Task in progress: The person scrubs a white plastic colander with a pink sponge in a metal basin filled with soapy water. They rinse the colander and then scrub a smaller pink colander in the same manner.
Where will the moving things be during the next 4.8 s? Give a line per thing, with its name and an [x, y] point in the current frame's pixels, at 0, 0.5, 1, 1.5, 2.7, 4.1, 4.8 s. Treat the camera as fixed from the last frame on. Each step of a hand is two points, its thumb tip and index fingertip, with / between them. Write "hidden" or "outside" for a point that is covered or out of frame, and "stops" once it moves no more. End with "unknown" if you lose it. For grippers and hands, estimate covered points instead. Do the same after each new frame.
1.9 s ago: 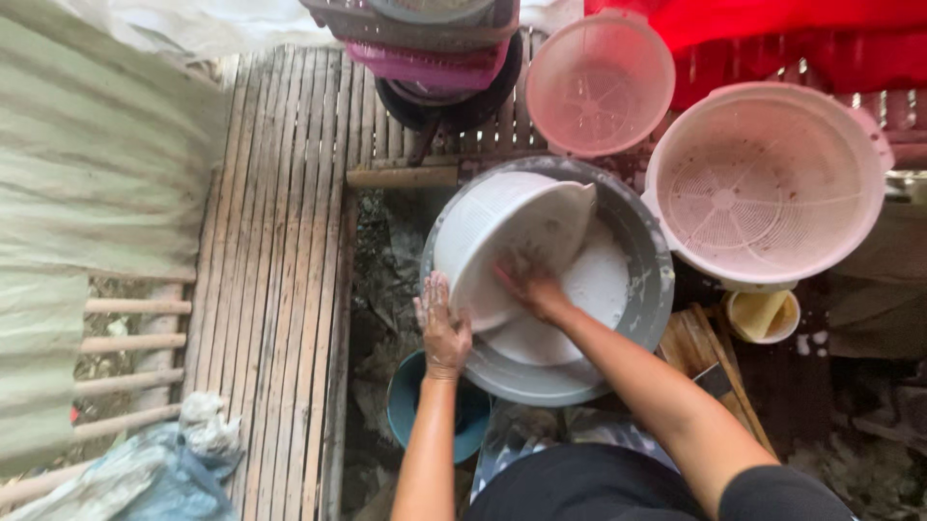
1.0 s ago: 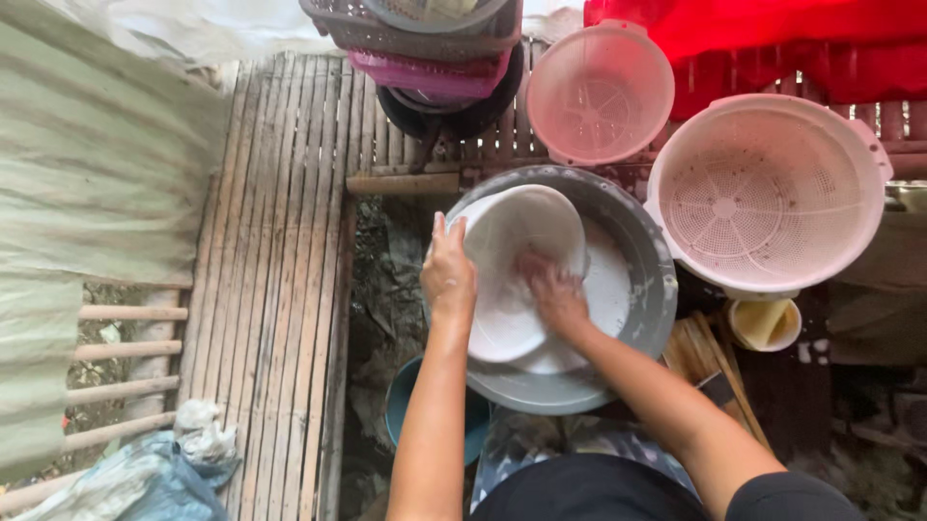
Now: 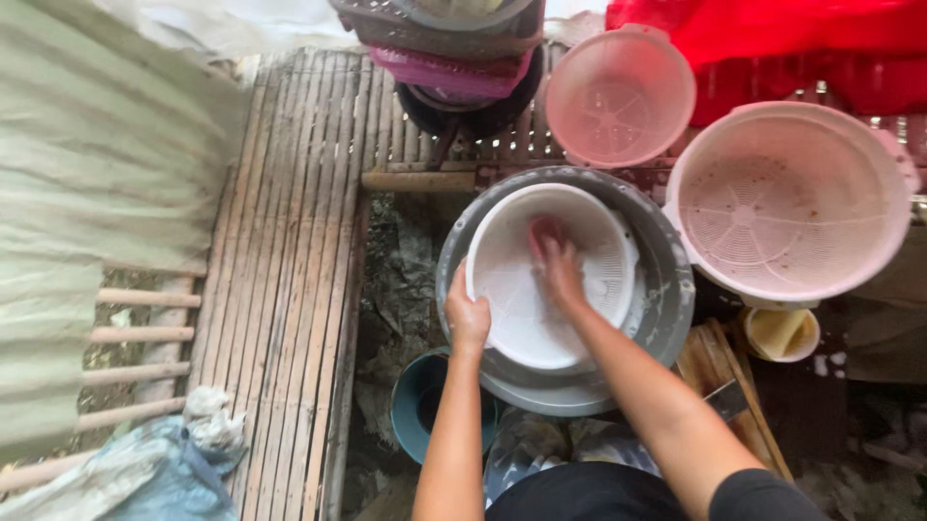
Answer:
small white plastic colander: [550, 275] [532, 271] [531, 251] [523, 267] [532, 254] [561, 260] [554, 250]
pink sponge: [546, 239] [556, 285] [493, 291] [554, 230] [501, 302] [635, 364] [635, 364]
left hand: [476, 296]/[466, 255] [465, 297]/[464, 252] [479, 288]/[467, 266] [463, 303]/[461, 265] [475, 301]/[477, 272] [492, 354]/[459, 319] [464, 300]/[472, 286]
right hand: [543, 236]/[545, 234] [568, 300]/[556, 287] [485, 306]/[486, 277] [546, 262]/[555, 224] [502, 299]/[505, 281] [665, 240]/[634, 233] [664, 251]/[635, 247]

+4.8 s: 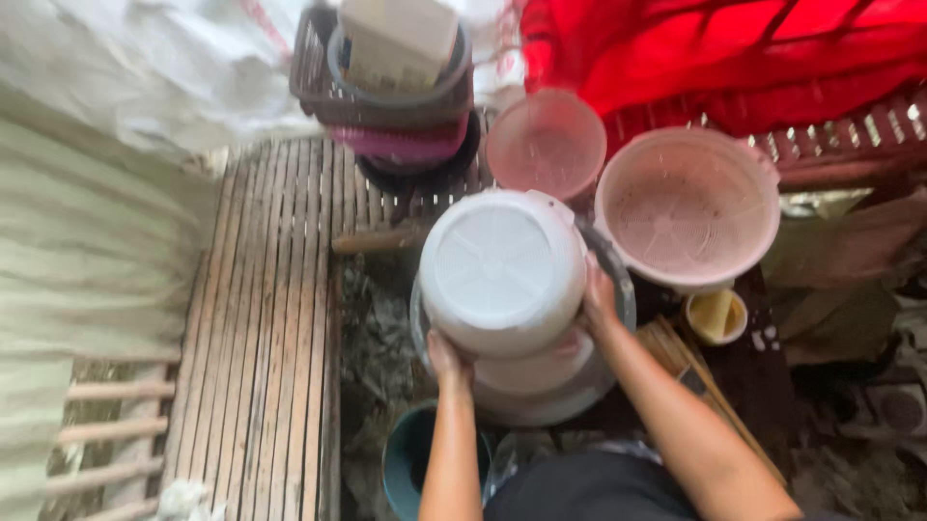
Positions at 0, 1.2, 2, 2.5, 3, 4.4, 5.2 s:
small white plastic colander: [503, 272] [489, 271] [500, 202] [554, 116] [539, 127] [549, 128] [549, 128]
larger pale plastic colander: [687, 205] [687, 205] [687, 205] [687, 205] [687, 205] [676, 158] [500, 262]
pink sponge: [568, 347] [568, 347] [562, 315] [562, 319] [563, 297] stops
left hand: [431, 331]/[438, 319] [469, 291]/[456, 257] [507, 276]/[512, 258] [529, 172]/[537, 174] [531, 177]/[534, 180] [585, 189]/[568, 166] [452, 324]/[414, 295]
right hand: [591, 256]/[569, 259] [578, 246]/[588, 224] [569, 281]/[562, 289] [559, 304]/[558, 300] [558, 269]/[549, 272] [637, 243]/[633, 233] [554, 324]/[564, 292]

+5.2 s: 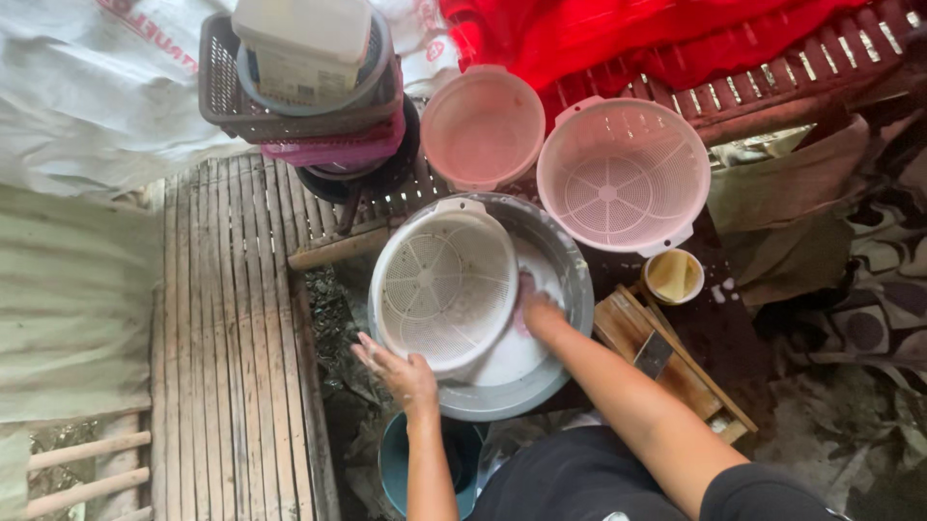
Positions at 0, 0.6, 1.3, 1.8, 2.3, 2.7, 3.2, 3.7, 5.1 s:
larger pale plastic colander: [445, 285] [452, 309] [451, 293] [470, 295] [437, 295] [435, 303] [445, 303] [468, 308] [472, 318]
yellow sponge: [671, 275] [662, 269] [657, 263] [662, 269] [556, 249] [545, 283] [533, 317] [442, 238] [469, 243]
left hand: [411, 353]/[365, 331] [491, 355]/[493, 326] [505, 353]/[510, 326] [508, 326]/[503, 308] [381, 302]/[380, 300] [381, 312]/[376, 303] [383, 305]/[380, 297] [409, 280]/[420, 294] [411, 285]/[424, 293]
right hand: [522, 323]/[528, 289] [635, 275]/[665, 260] [643, 272]/[652, 258] [668, 273]/[679, 257] [573, 259]/[559, 243] [511, 340]/[510, 333] [538, 328]/[538, 318] [443, 246]/[436, 216] [469, 244]/[467, 227]

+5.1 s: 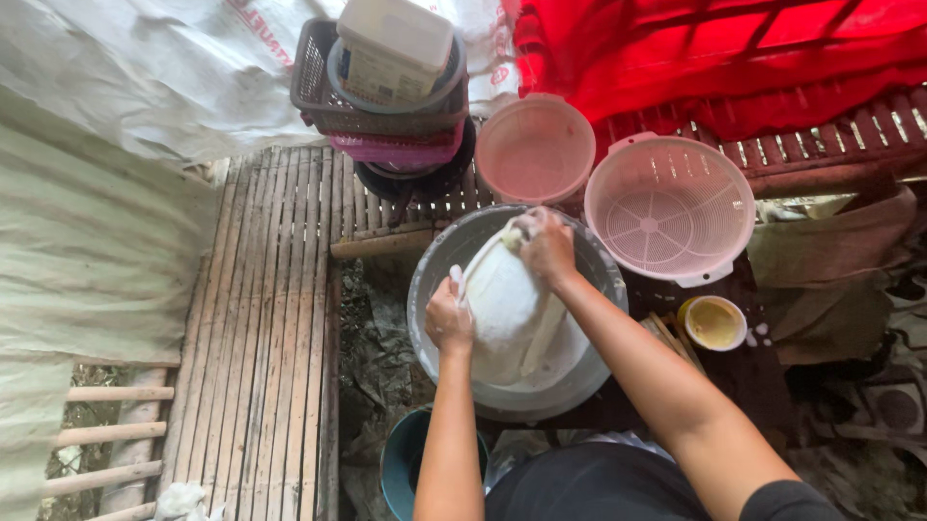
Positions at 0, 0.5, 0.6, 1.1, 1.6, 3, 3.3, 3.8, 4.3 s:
larger pale plastic colander: [510, 304] [506, 296] [505, 298] [513, 307] [509, 310] [529, 302] [522, 304] stops
yellow sponge: [517, 236] [507, 230] [492, 258] [486, 255] [476, 256] [471, 285] [533, 238] [542, 235] [542, 228]
left hand: [455, 270]/[462, 282] [452, 290]/[456, 299] [455, 293]/[455, 296] [476, 265]/[471, 264] [459, 269]/[462, 275] [483, 280]/[480, 277] [479, 286]/[476, 285] [481, 310]/[482, 305] [481, 293]/[481, 296]
right hand: [512, 242]/[512, 227] [508, 236]/[507, 217] [497, 266]/[490, 243] [490, 265]/[489, 242] [489, 263]/[486, 252] [480, 282]/[473, 264] [530, 238]/[533, 221] [536, 233]/[543, 222] [539, 233]/[541, 223]

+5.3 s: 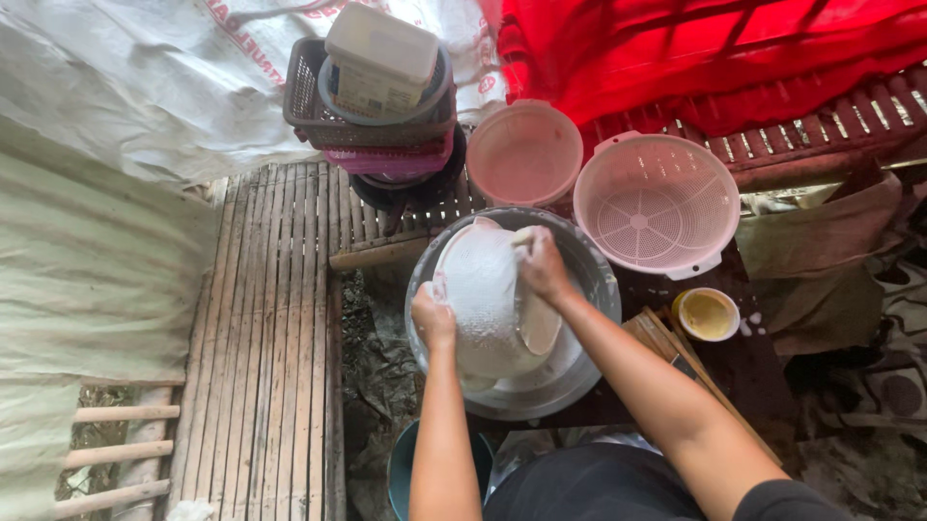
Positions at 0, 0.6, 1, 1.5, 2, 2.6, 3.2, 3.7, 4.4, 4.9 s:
larger pale plastic colander: [495, 298] [473, 291] [470, 295] [475, 302] [476, 307] [481, 307] [478, 315] [483, 290] [497, 301] [515, 306]
yellow sponge: [523, 239] [556, 256] [551, 304] [505, 258] [510, 250] [543, 262] [565, 291] [515, 218] [485, 272] [475, 266]
left hand: [437, 278]/[439, 296] [411, 308]/[416, 307] [410, 307]/[400, 298] [414, 302]/[423, 317] [413, 308]/[420, 320] [416, 315]/[411, 306] [416, 300]/[417, 310] [429, 295]/[430, 304] [446, 267]/[430, 264] [446, 257]/[462, 287]
right hand: [518, 255]/[517, 245] [558, 255]/[564, 249] [545, 301]/[546, 296] [509, 260]/[513, 244] [508, 254]/[506, 227] [550, 278]/[548, 244] [551, 295]/[555, 280] [505, 233]/[519, 219] [485, 293]/[485, 271] [475, 267]/[480, 260]

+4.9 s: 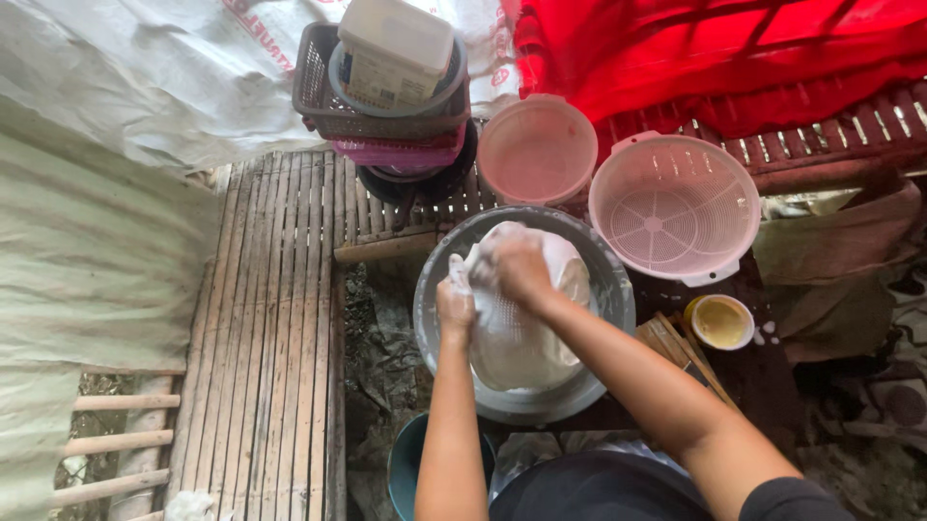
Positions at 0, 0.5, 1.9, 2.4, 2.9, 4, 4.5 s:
larger pale plastic colander: [523, 307] [526, 296] [495, 311] [496, 316] [496, 313] [489, 315] [486, 315]
yellow sponge: [484, 266] [496, 253] [576, 291] [505, 251] [511, 250] [534, 275] [521, 262]
left hand: [454, 256]/[469, 286] [476, 276]/[477, 266] [434, 294]/[423, 291] [433, 290]/[438, 305] [431, 294]/[436, 308] [421, 296]/[428, 310] [417, 302]/[427, 316]
right hand: [484, 267]/[489, 260] [495, 255]/[498, 236] [560, 292]/[564, 293] [503, 253]/[502, 243] [511, 264]/[504, 246] [541, 295]/[538, 275] [522, 255]/[523, 261]

